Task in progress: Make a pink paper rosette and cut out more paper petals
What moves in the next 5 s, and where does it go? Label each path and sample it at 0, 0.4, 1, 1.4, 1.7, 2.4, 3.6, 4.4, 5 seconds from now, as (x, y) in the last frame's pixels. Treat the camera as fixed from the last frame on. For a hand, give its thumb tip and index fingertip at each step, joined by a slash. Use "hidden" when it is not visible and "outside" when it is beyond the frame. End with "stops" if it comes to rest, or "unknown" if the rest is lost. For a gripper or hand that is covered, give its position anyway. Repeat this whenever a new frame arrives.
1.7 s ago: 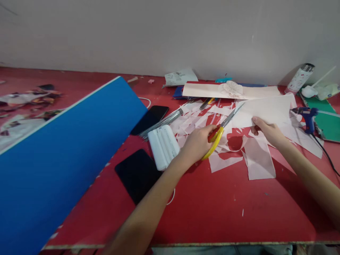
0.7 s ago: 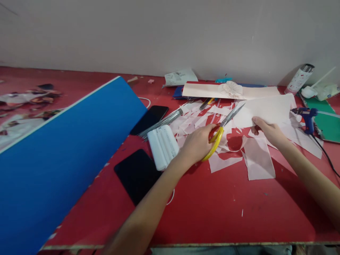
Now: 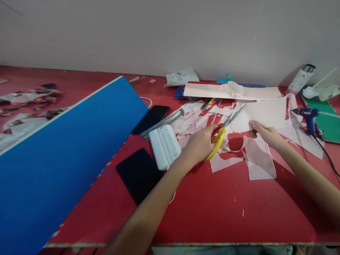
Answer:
yellow and red handled scissors: (224, 127) (224, 128) (225, 128) (225, 128) (225, 128) (220, 125) (233, 130) (232, 130) (228, 126)
pink paper petal piece: (260, 115) (260, 115) (261, 114) (258, 116) (257, 117) (268, 111) (272, 116) (273, 115) (277, 114)
left hand: (218, 137)/(220, 127) (219, 136)/(220, 130) (220, 138)/(220, 131) (218, 139)/(221, 129) (218, 138)/(221, 129) (219, 139)/(220, 131) (230, 147)/(231, 137) (228, 147)/(231, 138) (225, 141)/(228, 133)
right hand: (249, 120)/(252, 136) (250, 120)/(253, 136) (250, 120)/(254, 135) (248, 123)/(252, 137) (247, 124)/(251, 138) (257, 114)/(257, 132) (260, 116)/(256, 134) (261, 115)/(257, 133) (264, 114)/(261, 129)

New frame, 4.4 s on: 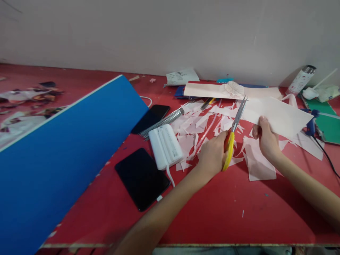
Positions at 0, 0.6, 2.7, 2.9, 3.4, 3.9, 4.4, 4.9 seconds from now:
yellow and red handled scissors: (233, 130) (228, 127) hidden (210, 116) (219, 120) (212, 119) (212, 121) (220, 131)
pink paper petal piece: (274, 115) (277, 115) (252, 117) (242, 126) (240, 132) (234, 125) (245, 114) (255, 106)
right hand: (262, 116)/(257, 133) (264, 114)/(261, 130) (244, 123)/(249, 138) (236, 133)/(244, 145) (234, 140)/(248, 150) (236, 127)/(240, 138) (249, 117)/(254, 130) (257, 112)/(261, 123)

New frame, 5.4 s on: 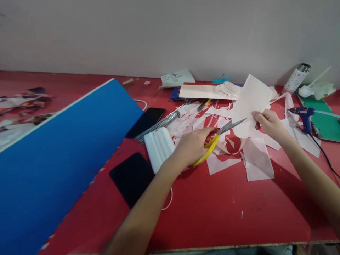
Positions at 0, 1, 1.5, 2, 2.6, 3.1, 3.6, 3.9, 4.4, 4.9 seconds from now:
left hand: (212, 139)/(216, 130) (214, 139)/(215, 131) (214, 138)/(214, 132) (215, 139)/(214, 134) (215, 137)/(216, 131) stops
right hand: (253, 113)/(257, 124) (253, 112)/(257, 122) (254, 112)/(258, 122) (254, 111)/(258, 121) (249, 112)/(255, 124) (248, 112)/(251, 127) (247, 115)/(249, 130) (246, 116)/(248, 131) stops

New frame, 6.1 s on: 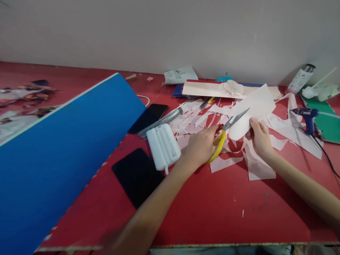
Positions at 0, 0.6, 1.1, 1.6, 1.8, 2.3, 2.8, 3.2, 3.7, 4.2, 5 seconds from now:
pink paper petal piece: (252, 110) (252, 110) (252, 111) (251, 111) (251, 111) (251, 111) (251, 111) (252, 111) (249, 113) (247, 114) (246, 115)

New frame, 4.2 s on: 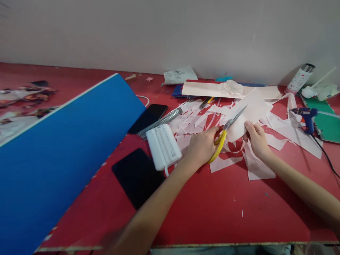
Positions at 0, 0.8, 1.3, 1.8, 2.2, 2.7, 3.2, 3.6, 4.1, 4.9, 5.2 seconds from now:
pink paper petal piece: (246, 114) (246, 115) (244, 116) (243, 118) (244, 119) (245, 121) (245, 121) (246, 120) (247, 122) (244, 127) (244, 127)
right hand: (245, 121)/(248, 137) (245, 121)/(248, 137) (243, 123)/(247, 138) (244, 124)/(248, 137) (247, 123)/(252, 134) (247, 124)/(252, 133) (248, 123)/(255, 132) (248, 123)/(254, 132) (249, 124)/(254, 133) stops

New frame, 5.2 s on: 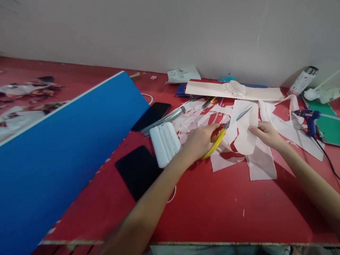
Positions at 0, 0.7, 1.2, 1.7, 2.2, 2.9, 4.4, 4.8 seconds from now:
yellow and red handled scissors: (224, 128) (224, 128) (224, 128) (225, 128) (224, 128) (225, 128) (220, 123) (218, 123)
pink paper petal piece: (246, 127) (247, 128) (245, 132) (245, 133) (245, 133) (244, 135) (246, 132) (246, 131)

